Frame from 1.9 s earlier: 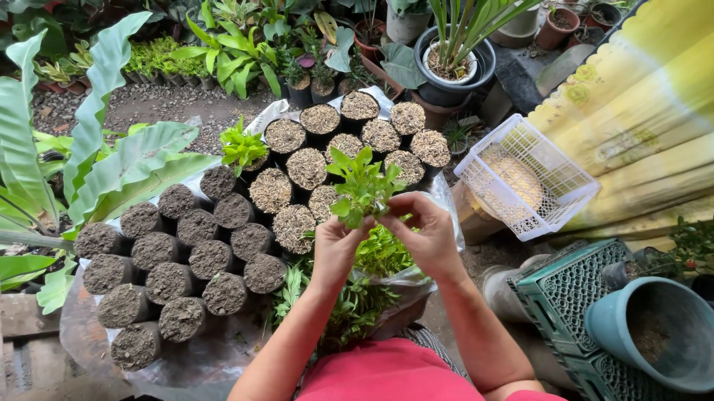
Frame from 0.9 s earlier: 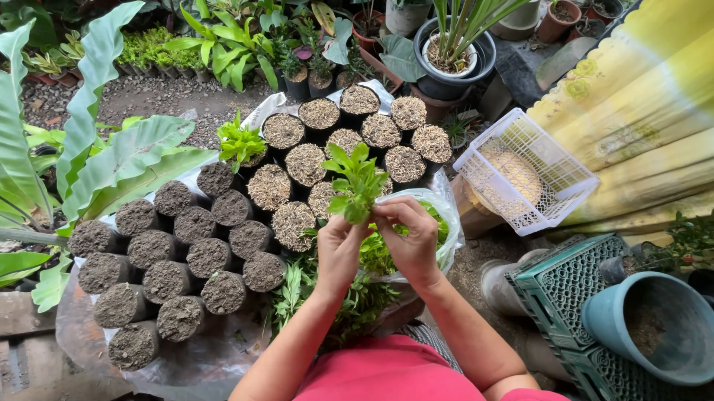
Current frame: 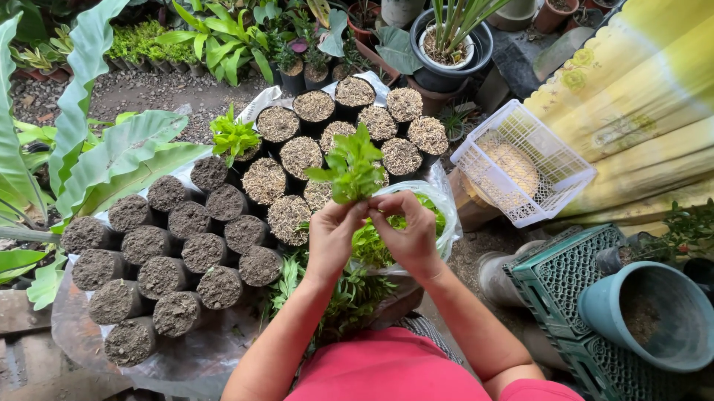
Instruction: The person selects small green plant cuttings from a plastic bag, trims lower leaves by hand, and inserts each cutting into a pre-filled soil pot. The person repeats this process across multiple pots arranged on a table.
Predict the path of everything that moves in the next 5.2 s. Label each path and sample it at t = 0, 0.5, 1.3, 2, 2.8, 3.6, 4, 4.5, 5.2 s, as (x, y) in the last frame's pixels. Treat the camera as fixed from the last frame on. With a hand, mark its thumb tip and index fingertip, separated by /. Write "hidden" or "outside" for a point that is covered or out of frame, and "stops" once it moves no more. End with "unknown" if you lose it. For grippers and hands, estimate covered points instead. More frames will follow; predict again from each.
bunch of light green plant cuttings: (350, 169) (354, 167) (353, 174) (363, 173) (356, 174) (364, 185) (372, 210) (367, 209) (357, 186)
left hand: (361, 205)/(368, 197) (364, 206)/(366, 196) (367, 212)/(369, 201) (372, 208)/(379, 202) (363, 203)/(369, 196) (370, 213)/(373, 205) (363, 223)/(367, 212) (368, 227)/(372, 217) (368, 220)/(373, 208)
right hand: (373, 210)/(383, 205) (412, 204)/(412, 201) (425, 221)/(421, 219) (391, 206)/(398, 207) (390, 225)/(389, 206) (399, 213)/(401, 204) (384, 226)/(386, 211) (387, 232)/(381, 215) (379, 223)/(380, 213)

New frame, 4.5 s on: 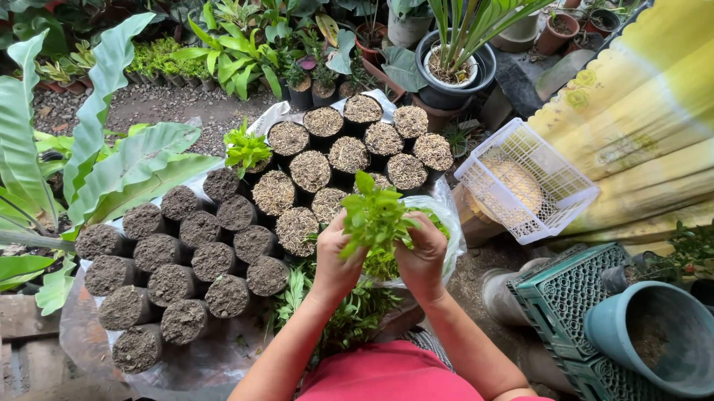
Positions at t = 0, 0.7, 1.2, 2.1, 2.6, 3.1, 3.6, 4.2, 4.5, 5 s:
bunch of light green plant cuttings: (375, 216) (366, 194) (375, 190) (399, 198) (394, 206) (390, 212) (379, 208) (374, 205) (372, 208) (369, 214)
left hand: (376, 233)/(380, 223) (376, 227)/(381, 216) (372, 222)/(381, 215) (373, 228)/(384, 230) (374, 233)/(377, 225) (372, 234)/(372, 223) (360, 232)/(362, 232) (347, 229)/(347, 222) (333, 226)/(339, 205) (338, 226)/(344, 206)
right hand: (393, 240)/(389, 222) (386, 230)/(388, 221) (386, 229)/(396, 226) (389, 216)/(373, 214) (381, 225)/(377, 205) (380, 229)/(380, 213) (369, 227)/(367, 211) (363, 220)/(362, 201) (417, 197)/(406, 161) (391, 218)/(398, 208)

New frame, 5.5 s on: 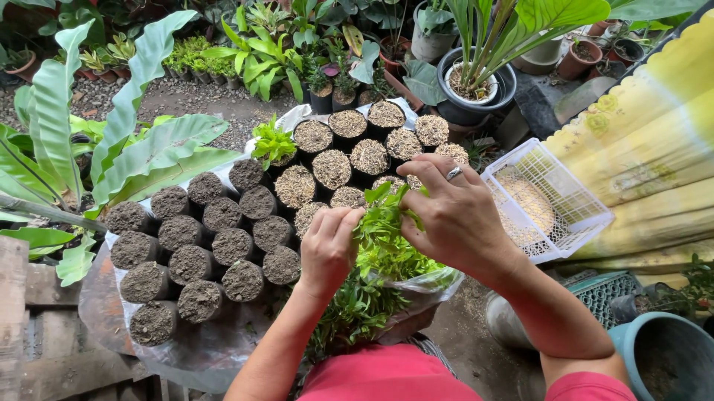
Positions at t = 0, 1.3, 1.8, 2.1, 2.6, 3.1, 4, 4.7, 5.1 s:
bunch of light green plant cuttings: (384, 216) (379, 210) (379, 210) (376, 208) (349, 189) (376, 202) (363, 175) (352, 167) (355, 156)
left hand: (351, 227)/(358, 207) (350, 230)/(354, 208) (349, 228)/(358, 210) (345, 226)/(352, 209) (355, 218)/(363, 215) (362, 224)/(364, 219) (357, 209)/(364, 202) (344, 197)/(347, 192) (344, 189)/(347, 181)
right hand: (403, 218)/(412, 206) (402, 205)/(408, 196) (399, 209)/(406, 197) (404, 196)/(413, 192) (417, 243)/(413, 227) (367, 235)/(371, 205) (364, 204)/(357, 194) (347, 198)/(346, 179) (350, 181)/(347, 170)

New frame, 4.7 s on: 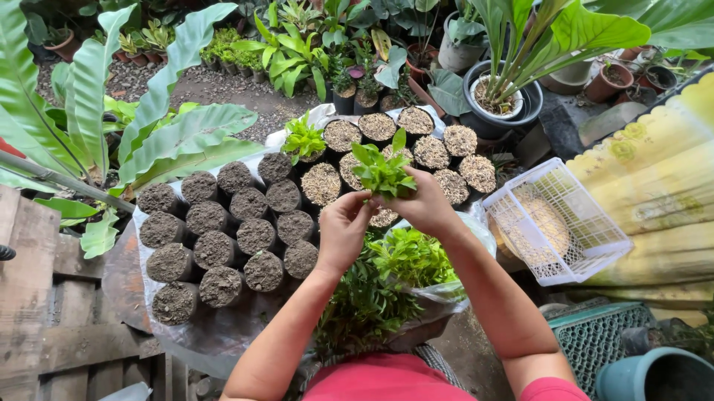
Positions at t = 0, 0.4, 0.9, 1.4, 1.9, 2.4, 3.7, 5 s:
bunch of light green plant cuttings: (384, 170) (387, 160) (427, 125) (424, 115) (413, 118) (409, 117) (365, 102) (363, 105)
left hand: (372, 200)/(376, 195) (373, 192)/(377, 184) (302, 176)/(300, 195) (336, 126)/(332, 128) (346, 139)/(346, 139) (347, 141)/(345, 146) (356, 153)/(346, 150) (356, 146)/(345, 149)
right hand: (376, 201)/(377, 182) (380, 184)/(377, 173) (416, 152)/(413, 141) (414, 139)/(411, 127) (405, 141)/(402, 129) (401, 140)/(397, 127) (360, 123)/(360, 114) (359, 125)/(357, 117)

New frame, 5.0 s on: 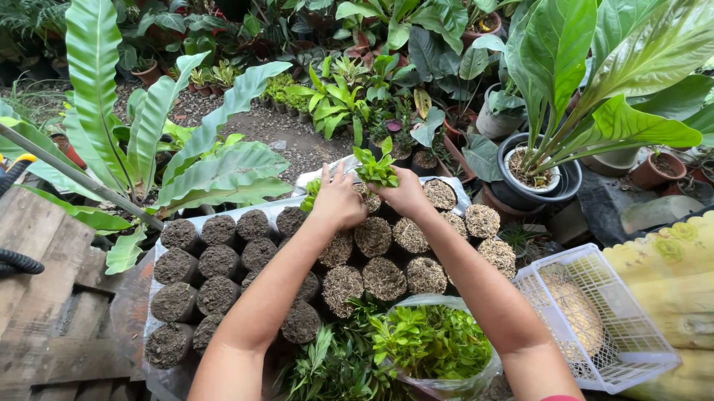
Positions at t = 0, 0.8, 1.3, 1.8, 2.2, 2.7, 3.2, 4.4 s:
bunch of light green plant cuttings: (376, 167) (363, 180) (363, 186) (362, 186) (366, 186) (366, 186) (367, 183) (360, 184)
left hand: (362, 206)/(353, 205) (347, 191)/(350, 157) (346, 195)/(355, 176) (353, 201)/(358, 181) (351, 194)/(361, 181) (352, 192)/(361, 181) (356, 191)/(360, 182) (350, 206)/(346, 207)
right hand: (368, 186)/(369, 176) (362, 195)/(365, 177) (365, 197)/(362, 180) (366, 198)/(365, 184) (363, 198)/(373, 187) (364, 209)/(376, 190) (367, 204)/(369, 193) (368, 204)/(370, 194)

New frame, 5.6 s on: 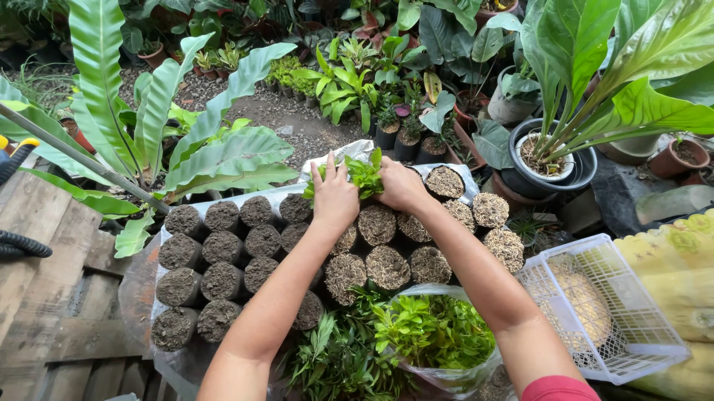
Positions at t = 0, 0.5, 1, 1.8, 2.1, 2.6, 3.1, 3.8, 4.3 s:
left hand: (351, 195)/(348, 196) (358, 202)/(355, 193) (356, 200)/(348, 190) (357, 210)/(348, 202) (355, 205)/(348, 193) (352, 201)/(343, 192) (355, 203)/(347, 199) (356, 207)/(345, 203) (359, 209)/(346, 200)
right hand: (372, 197)/(376, 182) (384, 192)/(382, 180) (378, 196)/(381, 179) (387, 190)/(381, 178) (377, 192)/(378, 174) (371, 195)/(377, 183) (374, 196)/(379, 180) (387, 188)/(379, 177) (381, 190)/(377, 181)

